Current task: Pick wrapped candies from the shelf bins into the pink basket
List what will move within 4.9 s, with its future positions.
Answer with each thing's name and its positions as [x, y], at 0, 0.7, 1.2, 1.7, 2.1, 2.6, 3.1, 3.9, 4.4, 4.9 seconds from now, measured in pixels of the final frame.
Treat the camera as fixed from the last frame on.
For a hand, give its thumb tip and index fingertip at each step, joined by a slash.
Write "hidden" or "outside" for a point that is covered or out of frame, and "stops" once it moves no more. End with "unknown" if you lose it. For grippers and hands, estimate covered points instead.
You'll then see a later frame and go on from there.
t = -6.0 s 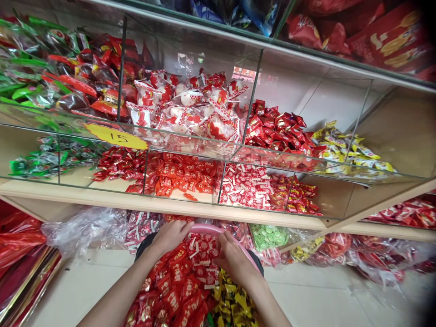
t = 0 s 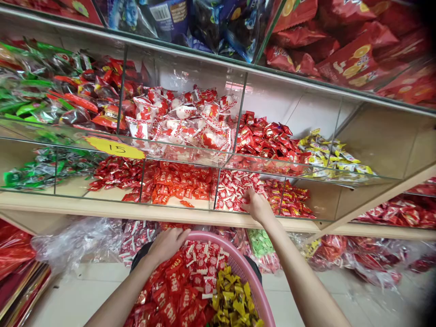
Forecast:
pink plastic basket: [199, 295] [199, 297] [199, 301] [198, 304] [197, 306] stops
handful of red-and-white candies: hidden hidden [243, 195] [244, 198] [244, 209] [216, 269] [202, 280] [209, 290] hidden hidden
right hand: [245, 205]/[244, 199] [241, 203]/[241, 196] [239, 204]/[241, 195] [240, 202]/[243, 195] [234, 214]/[242, 209] [214, 273]/[215, 266] [212, 293]/[211, 287] [213, 309]/[211, 294] [215, 299]/[213, 286] [209, 297]/[205, 288]

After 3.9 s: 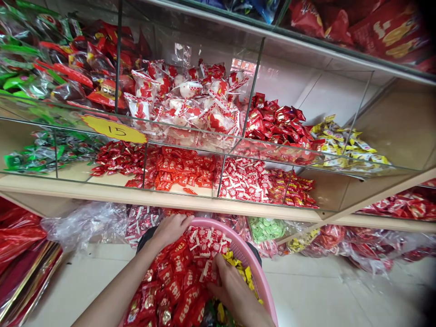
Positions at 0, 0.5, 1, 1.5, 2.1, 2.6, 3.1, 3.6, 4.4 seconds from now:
pink plastic basket: [199, 286] [199, 285] [198, 286] [199, 286] [200, 281] [201, 276] stops
right hand: [214, 287]/[214, 275] [217, 279]/[215, 268] [212, 277]/[208, 269] [213, 275]/[208, 262] [254, 198]/[250, 196] [252, 192]/[244, 190] [253, 194]/[249, 190] [241, 191]/[244, 179] [244, 189]/[249, 181]

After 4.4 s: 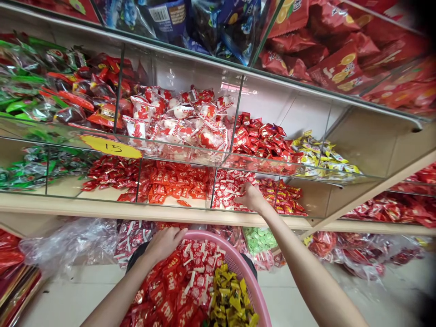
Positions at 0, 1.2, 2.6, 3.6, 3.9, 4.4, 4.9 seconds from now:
pink plastic basket: [196, 294] [194, 301] [194, 304] [192, 308] [193, 307] stops
handful of red-and-white candies: [243, 191] [234, 185] [232, 185] [191, 260] [190, 259] hidden hidden
right hand: [236, 200]/[241, 192] [231, 188]/[235, 176] [228, 186]/[230, 178] [201, 278]/[190, 259] [199, 275]/[190, 259] [207, 243]/[199, 231] [205, 245]/[195, 233]

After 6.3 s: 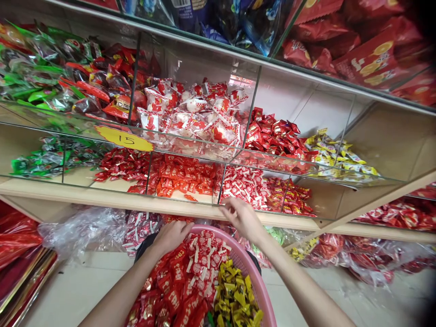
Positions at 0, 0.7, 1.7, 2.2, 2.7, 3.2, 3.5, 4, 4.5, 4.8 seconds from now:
handful of red-and-white candies: hidden hidden [236, 191] [236, 188] [230, 189] [233, 187] [244, 204] [216, 244] [199, 241] [202, 231]
right hand: [218, 216]/[217, 212] [240, 192]/[233, 188] [233, 198]/[234, 197] [232, 191]/[234, 189] [224, 190]/[230, 191] [228, 188]/[234, 190] [235, 203]/[242, 206] [214, 253]/[216, 247] [196, 254]/[197, 245] [202, 240]/[203, 229]

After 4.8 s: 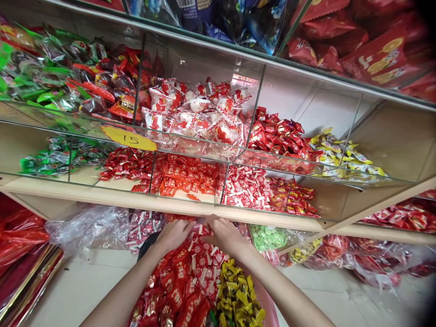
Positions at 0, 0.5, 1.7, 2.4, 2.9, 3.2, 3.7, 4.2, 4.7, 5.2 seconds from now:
pink plastic basket: [202, 291] [202, 287] [204, 283] [204, 281] [204, 282] [204, 282] [203, 286] [203, 289] stops
handful of red-and-white candies: hidden hidden hidden [236, 196] [240, 194] [237, 193] [234, 195] [243, 202] [223, 253] [221, 254]
right hand: [205, 240]/[206, 229] [197, 244]/[197, 232] [235, 192]/[242, 201] [233, 203]/[231, 200] [230, 200]/[234, 199] [230, 204]/[229, 197] [233, 203]/[230, 198] [238, 206]/[238, 201] [218, 255]/[227, 260] [217, 257]/[223, 257]

